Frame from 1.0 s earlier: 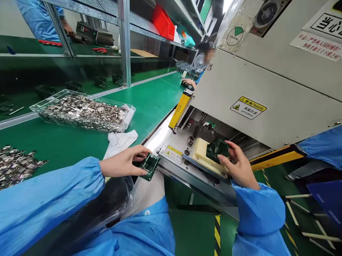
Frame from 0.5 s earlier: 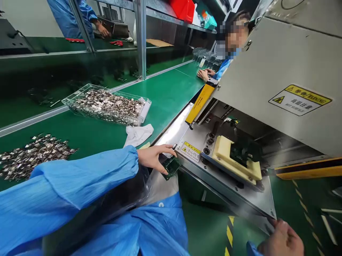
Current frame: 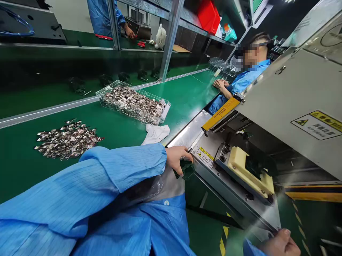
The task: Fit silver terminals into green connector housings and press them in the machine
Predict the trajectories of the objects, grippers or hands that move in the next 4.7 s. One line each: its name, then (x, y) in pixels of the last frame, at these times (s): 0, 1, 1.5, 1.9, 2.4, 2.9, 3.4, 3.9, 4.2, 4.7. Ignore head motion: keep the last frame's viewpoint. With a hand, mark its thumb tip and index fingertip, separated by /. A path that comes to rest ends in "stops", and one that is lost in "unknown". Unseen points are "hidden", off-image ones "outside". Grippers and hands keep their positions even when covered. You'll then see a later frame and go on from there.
green connector housing: (186, 169) (146, 146) (39, 81) (65, 85) stops
green connector housing: hidden hidden outside outside outside outside (94, 160) (105, 169) (106, 172) (105, 173)
small silver terminal: hidden hidden hidden hidden (98, 136) (101, 135) (131, 159) (124, 170) hidden hidden
left hand: (181, 177)/(192, 164) (135, 158)/(148, 133) (50, 87)/(34, 77) outside outside (1, 120)/outside (105, 171)/(95, 153) (110, 178)/(106, 161) (110, 180)/(109, 164) (110, 176)/(111, 165)
right hand: (281, 228)/(282, 219) (209, 179)/(208, 176) (145, 159)/(148, 158) unknown

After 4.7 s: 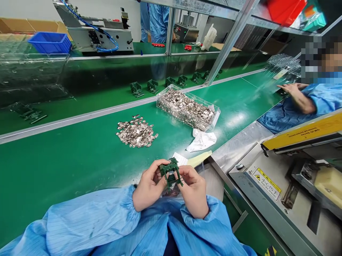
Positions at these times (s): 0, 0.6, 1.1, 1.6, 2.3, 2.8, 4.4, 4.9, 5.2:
green connector housing: hidden hidden hidden hidden hidden hidden (239, 184) (241, 179) (160, 101)
green connector housing: (171, 173) (176, 182) (184, 163) (183, 159) (183, 167) (187, 173) outside hidden hidden
left hand: (171, 175)/(170, 165) (174, 182)/(174, 171) (188, 168)/(182, 156) (183, 162)/(181, 151) (181, 170)/(181, 160) (180, 175)/(184, 165) (251, 198)/(260, 183) (245, 190)/(255, 178) (158, 109)/(157, 91)
right hand: (175, 173)/(175, 175) (185, 180)/(186, 181) (175, 185)/(171, 197) (175, 186)/(173, 195) (188, 171)/(186, 170) (186, 171)/(191, 172) outside unknown

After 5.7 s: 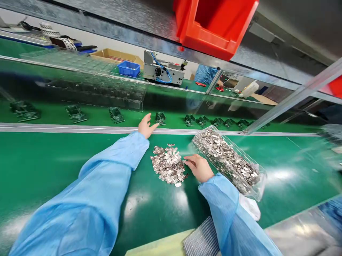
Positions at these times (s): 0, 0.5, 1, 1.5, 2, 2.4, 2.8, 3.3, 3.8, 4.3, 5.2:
green connector housing: (116, 115) (114, 114) (183, 183) outside (215, 252) (216, 254) outside (238, 247) (236, 248) outside outside
left hand: (157, 124)/(151, 115) (122, 123)/(110, 110) (175, 190)/(171, 167) (200, 255)/(200, 222) (193, 240)/(195, 221) (196, 241)/(196, 222) (215, 247)/(210, 226) (220, 237)/(217, 217) (221, 242)/(216, 220) (219, 253)/(224, 237) outside/(231, 253)
right hand: (187, 161)/(183, 159) (193, 166)/(191, 166) (221, 233)/(217, 232) (206, 241)/(203, 244) (202, 238)/(200, 243) (201, 242)/(201, 245) outside outside outside (229, 255)/outside outside

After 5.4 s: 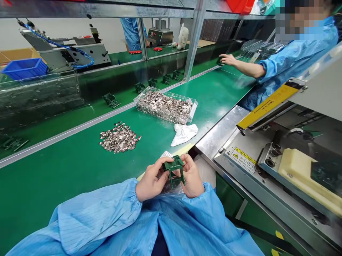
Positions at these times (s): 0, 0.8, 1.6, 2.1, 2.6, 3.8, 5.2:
green connector housing: hidden outside (222, 168) (222, 164) (88, 108) (99, 104) (99, 104)
green connector housing: (175, 171) outside outside hidden hidden hidden hidden
green connector housing: (13, 143) (13, 143) (13, 143) (13, 143) (13, 143) (9, 127) (157, 162)
left hand: (170, 171)/(173, 161) outside (222, 177)/(230, 163) (218, 170)/(226, 159) (92, 109)/(79, 104) (52, 137)/(24, 135) (162, 171)/(160, 157)
right hand: (172, 169)/(181, 161) outside unknown

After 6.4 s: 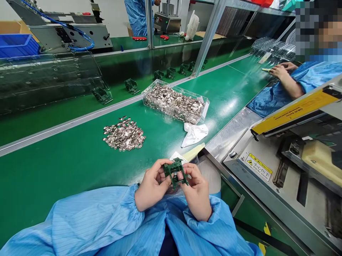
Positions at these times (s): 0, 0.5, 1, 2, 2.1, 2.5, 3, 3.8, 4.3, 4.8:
green connector housing: (175, 173) (176, 174) (174, 176) (184, 154) (184, 152) (181, 151) (180, 154) (186, 165) (215, 194) hidden
left hand: (174, 176)/(172, 164) (175, 178)/(174, 166) (172, 178)/(173, 166) (185, 156)/(178, 147) (184, 156)/(178, 146) (183, 155)/(176, 145) (181, 158)/(177, 146) (182, 167)/(184, 157) (198, 185)/(201, 170) outside
right hand: (179, 173)/(178, 177) (179, 174)/(179, 179) (177, 175)/(179, 178) (173, 176)/(173, 184) (173, 177)/(171, 184) (173, 181)/(171, 188) (187, 177)/(185, 177) (186, 163)/(188, 166) (206, 203)/(213, 170) unknown

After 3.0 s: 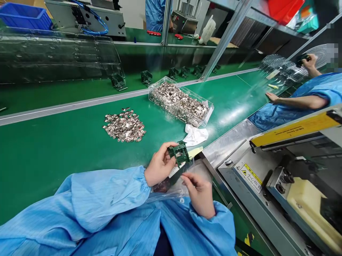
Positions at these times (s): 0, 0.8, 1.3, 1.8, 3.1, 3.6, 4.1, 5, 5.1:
green connector housing: hidden outside outside outside hidden (124, 84) (91, 80) stops
green connector housing: (179, 153) (184, 164) (199, 189) hidden hidden hidden hidden hidden hidden
left hand: (178, 157)/(177, 146) (179, 166)/(182, 157) (192, 186)/(197, 172) outside unknown
right hand: (182, 177)/(179, 177) (183, 163)/(184, 166) (198, 204)/(210, 173) unknown

